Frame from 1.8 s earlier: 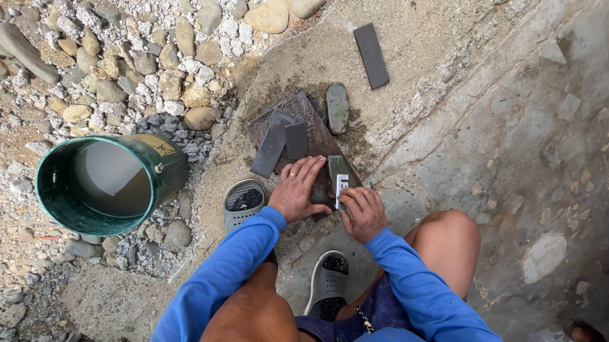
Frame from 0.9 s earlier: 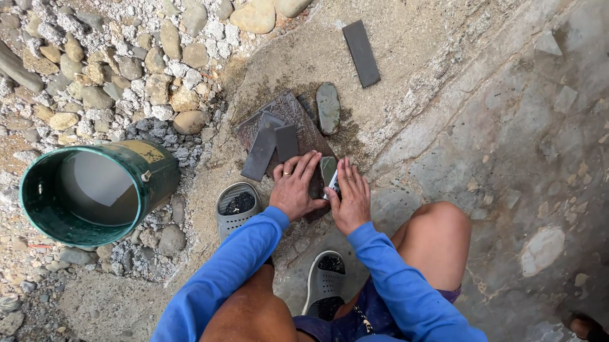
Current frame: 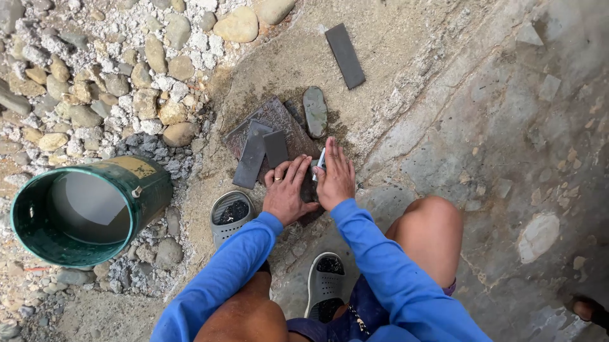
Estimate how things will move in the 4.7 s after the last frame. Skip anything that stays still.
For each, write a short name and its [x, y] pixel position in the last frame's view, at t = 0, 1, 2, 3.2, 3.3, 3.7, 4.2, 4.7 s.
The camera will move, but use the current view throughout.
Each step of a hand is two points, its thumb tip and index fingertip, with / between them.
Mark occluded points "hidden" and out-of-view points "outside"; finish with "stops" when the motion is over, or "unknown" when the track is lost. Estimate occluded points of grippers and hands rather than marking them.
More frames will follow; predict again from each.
silver slotted planer blade: [320, 162] [311, 162] [317, 209] [324, 233] [325, 234] [324, 235] [328, 228] [171, 191]
left hand: [318, 206]/[311, 156] [327, 207]/[299, 128] [322, 223]/[332, 170] [328, 242]/[355, 198] [329, 243]/[358, 198] [327, 243]/[356, 200] [328, 242]/[358, 200] [209, 204]/[162, 160]
right hand: [316, 169]/[331, 140] [312, 166]/[328, 151] [328, 225]/[327, 196] [338, 215]/[326, 215] [337, 213]/[326, 222] [342, 212]/[325, 218] [344, 215]/[333, 218] [386, 213]/[380, 205]

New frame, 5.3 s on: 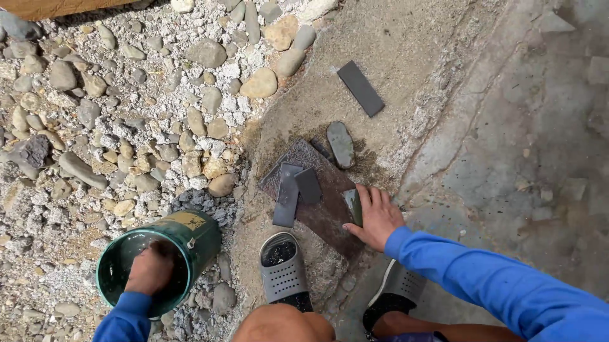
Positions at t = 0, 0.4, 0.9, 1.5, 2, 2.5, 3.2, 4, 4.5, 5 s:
silver slotted planer blade: [166, 250] [135, 254] [156, 221] [295, 131] [325, 144] [349, 161] stops
silver slotted planer blade: [322, 151] [322, 151] [322, 151] [319, 140] [377, 144] [364, 170] [336, 173] [211, 232] [397, 230] [390, 238]
green wedge-shaped sharpening stone: [355, 206] [355, 204] [394, 136] [434, 149] stops
gray rectangular whetstone: [287, 196] [287, 196] [287, 196] [287, 196] [287, 196] [292, 190] [354, 213] [372, 207] [389, 216] [384, 205]
left hand: [170, 253]/[159, 245] [143, 255]/[139, 255] [162, 230]/[153, 222] [294, 139]/[293, 126] [320, 144]/[330, 138] [303, 209]/[279, 179] [368, 229]/[337, 198] [367, 269]/[364, 248] [391, 259]/[380, 194] [357, 269]/[351, 239]
right hand: [346, 227]/[360, 183] [348, 224]/[358, 185] [387, 154]/[402, 123] [321, 144]/[325, 135] [386, 137]/[389, 134] [370, 158]/[365, 156] [345, 163]/[331, 159] [211, 246]/[210, 232] [397, 243]/[410, 217] [385, 241]/[403, 220]

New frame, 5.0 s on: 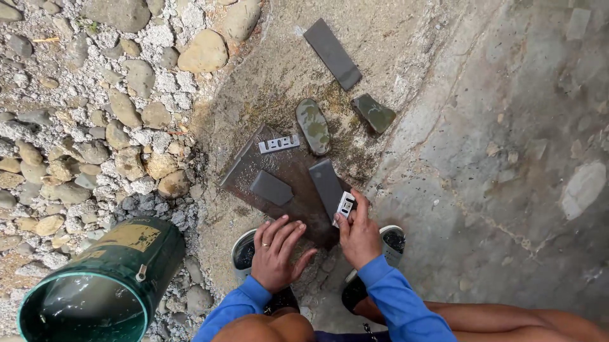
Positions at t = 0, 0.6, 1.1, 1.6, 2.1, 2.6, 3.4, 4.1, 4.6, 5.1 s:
silver slotted planer blade: [344, 209] [335, 211] [329, 197] [332, 174] [337, 212] [335, 170] [341, 197] [340, 201] [335, 187] [330, 186]
left hand: [313, 251]/[303, 224] [286, 261]/[286, 242] [290, 271]/[285, 249] [289, 267]/[290, 253] stops
right hand: [339, 216]/[355, 191] [329, 213]/[348, 200] [321, 200]/[341, 187] [326, 176]/[345, 162] [331, 205]/[347, 189] [332, 182]/[347, 167] [336, 197]/[356, 186] [335, 201]/[355, 191] [329, 185]/[347, 176] [326, 186]/[342, 172]

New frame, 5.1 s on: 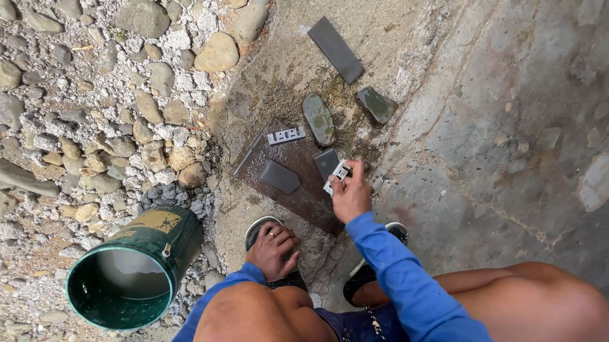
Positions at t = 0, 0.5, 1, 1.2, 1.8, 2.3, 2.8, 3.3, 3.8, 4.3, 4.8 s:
silver slotted planer blade: [337, 177] [341, 200] [340, 166] [346, 198] [345, 189] [346, 186] [340, 164] [344, 173] [342, 177] [346, 195] [338, 166]
right hand: [332, 177]/[348, 163] [338, 200]/[350, 185] [336, 166]/[350, 153] [342, 198]/[356, 184] [343, 191]/[358, 178] [340, 183]/[357, 174] [333, 164]/[352, 152] [334, 176]/[355, 161] [334, 182]/[355, 170] [337, 193]/[358, 181] [330, 174]/[351, 162]

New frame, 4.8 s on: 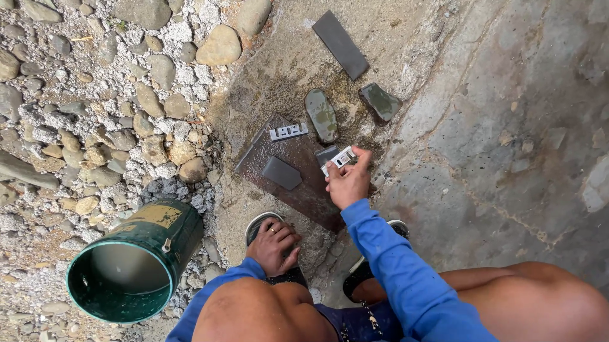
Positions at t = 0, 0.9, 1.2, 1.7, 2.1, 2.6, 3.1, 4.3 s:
silver slotted planer blade: [338, 161] [339, 188] [336, 191] [335, 154] [334, 172] [336, 194] [335, 164] [336, 191]
right hand: [330, 169]/[351, 156] [330, 184]/[350, 169] [330, 189]/[349, 173] [327, 157]/[346, 141] [329, 178]/[345, 160] [331, 196]/[347, 177] [330, 171]/[348, 153] [330, 192]/[347, 174]

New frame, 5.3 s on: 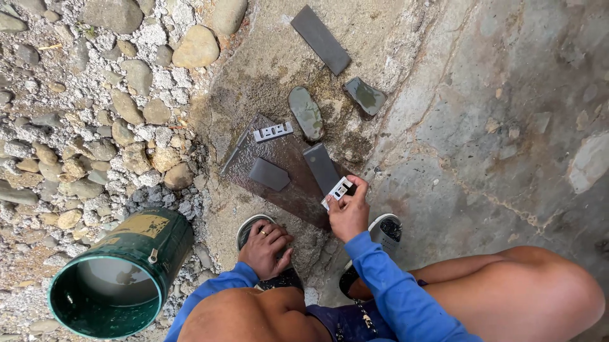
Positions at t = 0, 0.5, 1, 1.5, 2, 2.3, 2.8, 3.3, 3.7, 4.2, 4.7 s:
silver slotted planer blade: [337, 193] [332, 161] [336, 182] [338, 184] [327, 148] [329, 165] [327, 154] [325, 195] [326, 192] [330, 149] [337, 177]
right hand: [329, 192]/[350, 174] [325, 168]/[347, 152] [328, 188]/[351, 169] [329, 189]/[351, 172] [319, 157]/[341, 139] [322, 169]/[342, 152] [320, 160]/[341, 142] [318, 195]/[337, 177] [319, 196]/[338, 178] [323, 158]/[344, 139] [326, 177]/[346, 160]

